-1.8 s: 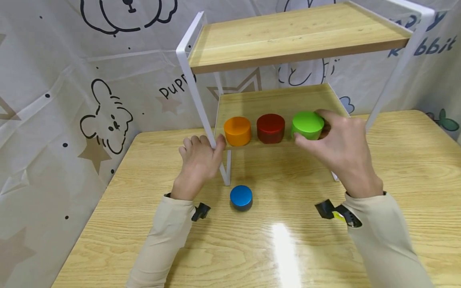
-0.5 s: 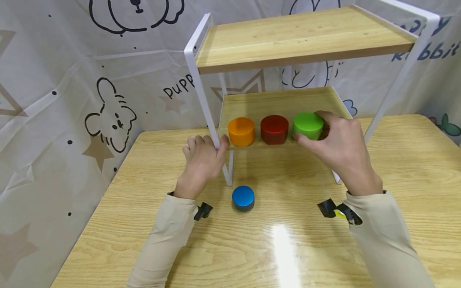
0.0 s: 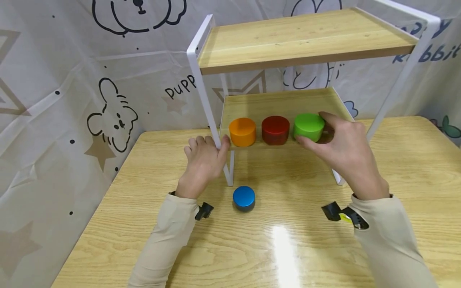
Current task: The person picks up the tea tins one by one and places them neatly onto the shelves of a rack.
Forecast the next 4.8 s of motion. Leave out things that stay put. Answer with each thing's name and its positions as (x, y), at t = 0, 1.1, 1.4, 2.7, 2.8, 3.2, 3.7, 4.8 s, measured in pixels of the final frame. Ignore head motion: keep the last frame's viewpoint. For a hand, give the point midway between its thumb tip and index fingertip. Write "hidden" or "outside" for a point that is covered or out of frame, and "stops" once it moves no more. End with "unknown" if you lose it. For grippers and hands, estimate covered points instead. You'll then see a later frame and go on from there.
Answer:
right hand: (304, 130) (330, 130) (328, 132) (260, 170) (258, 173) (251, 186) (243, 194) (241, 195)

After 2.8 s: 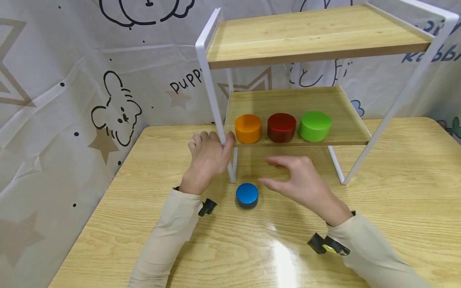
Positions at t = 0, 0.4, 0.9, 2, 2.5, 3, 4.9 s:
blue round tea tin: (247, 195) (247, 195) (247, 195) (248, 192) (253, 187) (259, 180) (282, 164)
right hand: (262, 170) (254, 183) (246, 192) (244, 192) (247, 187) (252, 180) (274, 163)

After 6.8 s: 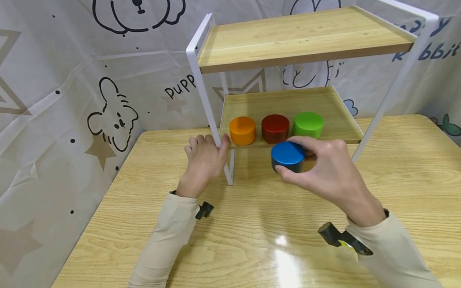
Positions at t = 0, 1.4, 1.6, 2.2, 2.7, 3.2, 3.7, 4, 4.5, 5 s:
blue round tea tin: (288, 158) (311, 147) (314, 146) (328, 140) (342, 136) (348, 134) (347, 131) (343, 130) (340, 129) (339, 127)
right hand: (282, 157) (303, 145) (307, 144) (320, 139) (334, 133) (340, 130) (341, 128) (337, 128) (337, 126) (334, 123)

